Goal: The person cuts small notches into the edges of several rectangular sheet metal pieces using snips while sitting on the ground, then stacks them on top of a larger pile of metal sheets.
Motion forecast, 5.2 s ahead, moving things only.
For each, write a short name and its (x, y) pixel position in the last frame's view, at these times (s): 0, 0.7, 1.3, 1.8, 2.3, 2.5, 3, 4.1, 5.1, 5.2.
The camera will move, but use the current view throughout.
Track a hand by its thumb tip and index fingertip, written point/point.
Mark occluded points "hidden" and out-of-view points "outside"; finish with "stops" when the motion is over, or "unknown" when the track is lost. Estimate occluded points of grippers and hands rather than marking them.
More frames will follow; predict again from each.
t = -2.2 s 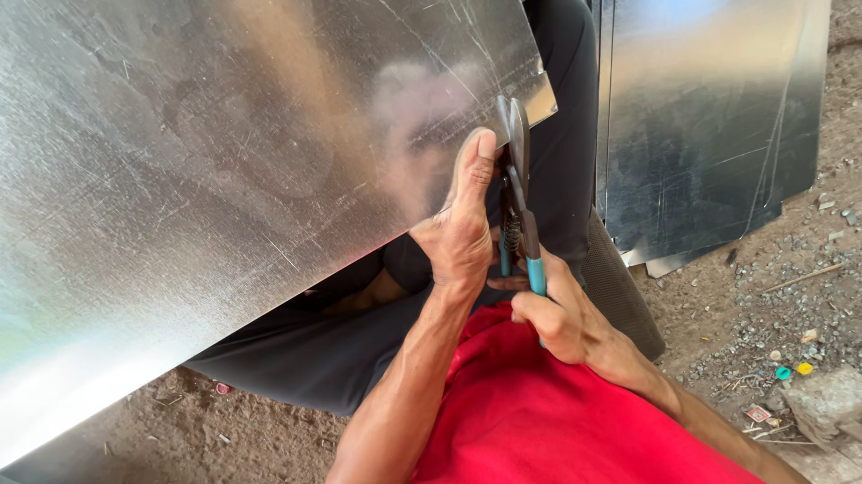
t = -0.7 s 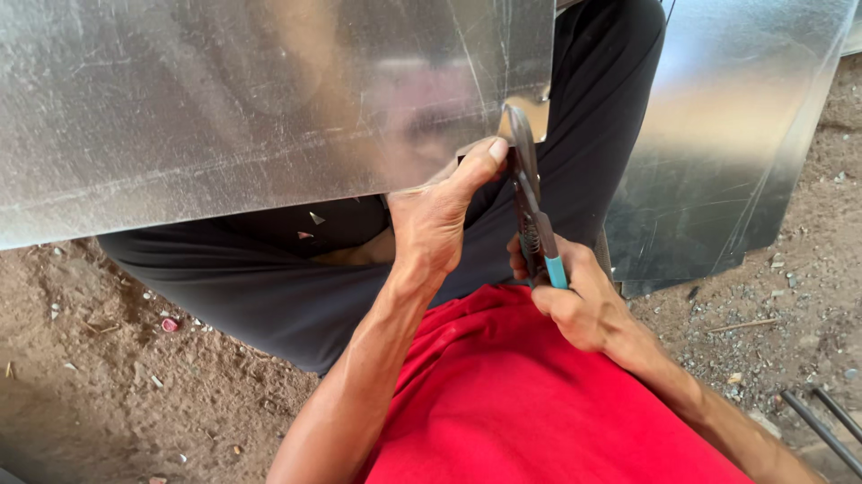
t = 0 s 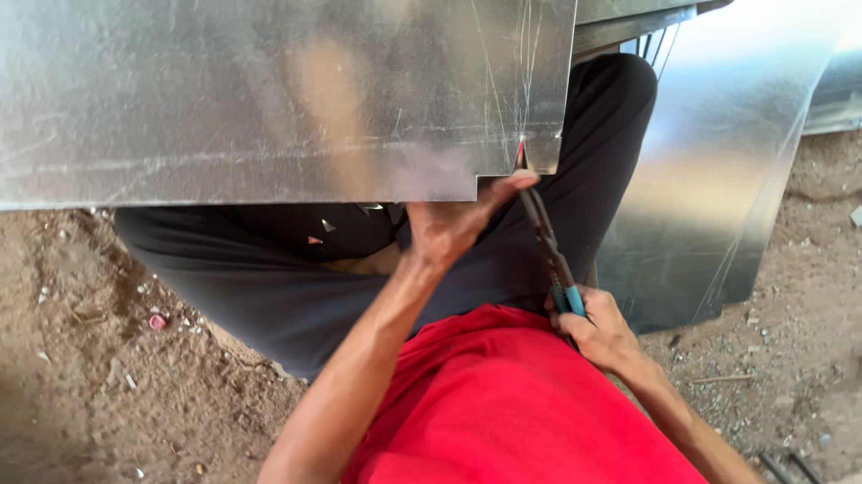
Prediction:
tin snips with teal handles: (552, 255) (558, 248) (484, 249) (464, 238) (494, 291) (521, 329) (494, 263) (519, 257) (409, 269) (400, 262)
rectangular metal sheet: (283, 94) (244, 84) (289, 101) (296, 107) (171, 101) (365, 75) (787, 170) (698, 149) stops
rectangular metal sheet: hidden hidden outside outside outside outside outside hidden (267, 131) (265, 133)
left hand: (517, 175)/(486, 165) (496, 173)/(476, 152) (349, 243)/(352, 232) (341, 248)/(324, 216) (314, 235)/(259, 192) (544, 296)/(535, 275) (706, 284)/(717, 233) unknown
right hand: (564, 318)/(553, 311) (566, 312)/(551, 303) (522, 312)/(493, 271) (502, 276)/(505, 268) (528, 341)/(524, 332) (519, 344)/(514, 329) (518, 335)/(521, 335) (537, 311)/(526, 311) (449, 344)/(418, 308) (437, 341)/(411, 302)

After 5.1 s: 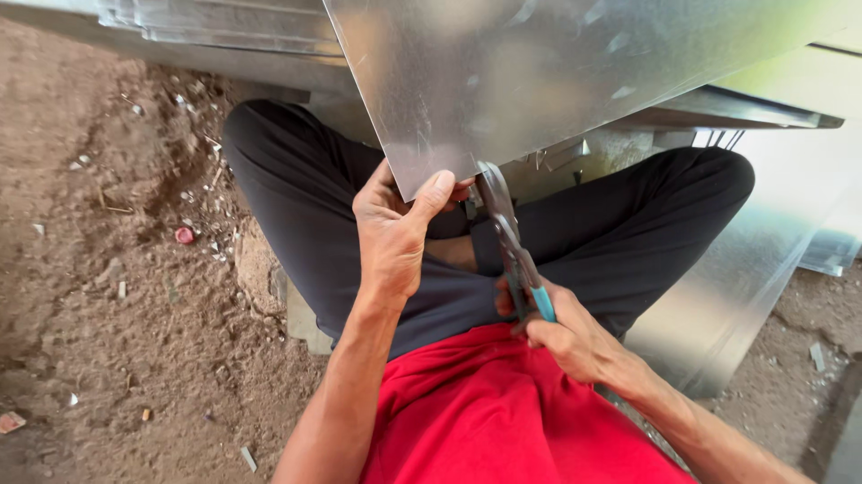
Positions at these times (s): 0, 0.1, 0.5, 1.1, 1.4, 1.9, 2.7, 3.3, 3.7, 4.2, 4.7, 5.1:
tin snips with teal handles: (513, 249) (508, 239) (515, 245) (603, 261) (607, 261) (609, 257) (611, 225) (595, 270) (567, 227) (516, 200) (524, 194) (534, 221)
rectangular metal sheet: (539, 60) (527, 62) (496, 77) (461, 62) (483, 93) (463, 118) (452, 104) (480, 36) (443, 55) (433, 49) (441, 47) (476, 64)
left hand: (448, 176)/(443, 160) (447, 172)/(442, 156) (421, 130)/(421, 140) (523, 160)/(530, 151) (605, 169)/(600, 156) (585, 193)/(579, 187) (582, 212)/(585, 209) (495, 181)/(467, 162) (437, 183)/(385, 156) (405, 181)/(364, 135) (409, 175)/(374, 127) (465, 171)/(435, 124)
right hand: (535, 328)/(501, 288) (528, 322)/(498, 280) (530, 310)/(518, 297) (586, 330)/(567, 298) (593, 336)/(568, 281) (596, 321)/(578, 295) (597, 288)/(583, 276) (606, 321)/(603, 313) (605, 282)/(566, 246) (568, 256)/(516, 211) (569, 237)/(564, 235) (559, 306)/(523, 247)

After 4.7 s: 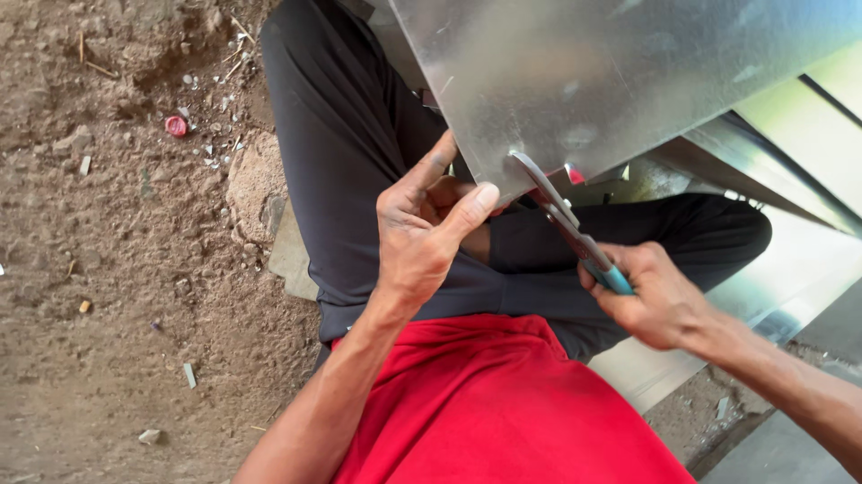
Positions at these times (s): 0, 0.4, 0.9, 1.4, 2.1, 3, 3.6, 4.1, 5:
tin snips with teal handles: (575, 234) (580, 268) (591, 273) (588, 303) (618, 330) (623, 348) (576, 354) (552, 295) (568, 306)
rectangular metal sheet: (593, 67) (612, 97) (627, 104) (593, 73) (644, 118) (635, 151) (694, 203) (728, 203) (814, 78)
left hand: (494, 193)/(469, 122) (554, 210)/(534, 142) (565, 225)/(548, 158) (541, 203)/(552, 166) (654, 274)/(654, 276) (673, 293)/(670, 278) (526, 230)/(525, 209) (554, 234)/(504, 209) (559, 142)/(552, 129)
right hand: (607, 295)/(601, 291) (580, 364)/(556, 288) (586, 341)/(579, 328) (580, 376)/(564, 360) (586, 391)/(573, 347) (590, 396)/(588, 372) (569, 414)/(555, 373) (562, 368)/(545, 341) (546, 359)/(546, 356)

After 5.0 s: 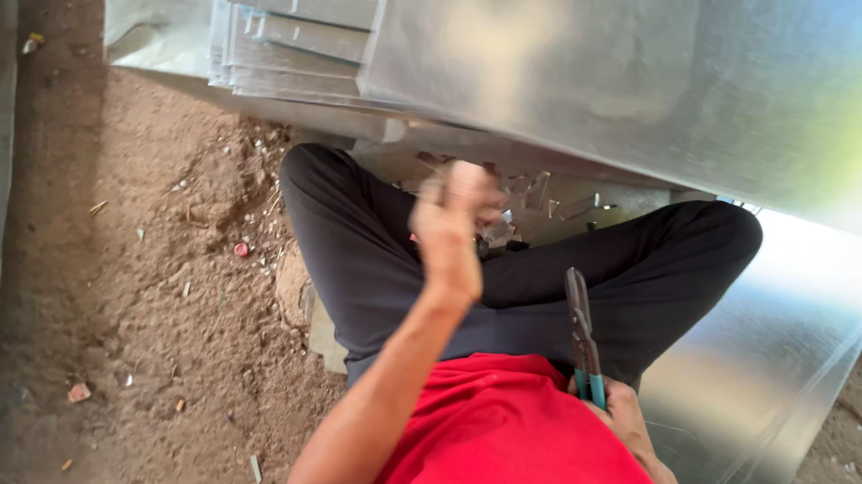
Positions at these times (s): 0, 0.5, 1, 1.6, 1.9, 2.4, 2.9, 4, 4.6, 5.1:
tin snips with teal handles: (583, 339) (550, 287) (549, 263) (598, 318) (621, 347) (575, 302) (582, 294) (660, 349) (651, 354) (619, 342)
rectangular metal sheet: (633, 81) (594, 109) (553, 118) (580, 120) (523, 144) (623, 157) (609, 157) (575, 148) (568, 158) (569, 159)
left hand: (468, 176)/(474, 172) (448, 217)/(448, 202) (447, 223)/(409, 229) (433, 100)/(432, 149) (471, 212)/(492, 217) (503, 207)/(513, 204) (496, 179)/(500, 180) (681, 276)/(671, 268) (687, 274)/(682, 269) (537, 237)/(525, 222)
right hand: (574, 398)/(576, 397) (587, 349)/(557, 311) (592, 307)/(570, 290) (624, 370)/(621, 364) (622, 408)/(621, 408) (592, 370)/(571, 338) (603, 344)/(595, 339) (632, 401)/(622, 363) (620, 401)/(611, 391) (623, 403)/(603, 365)

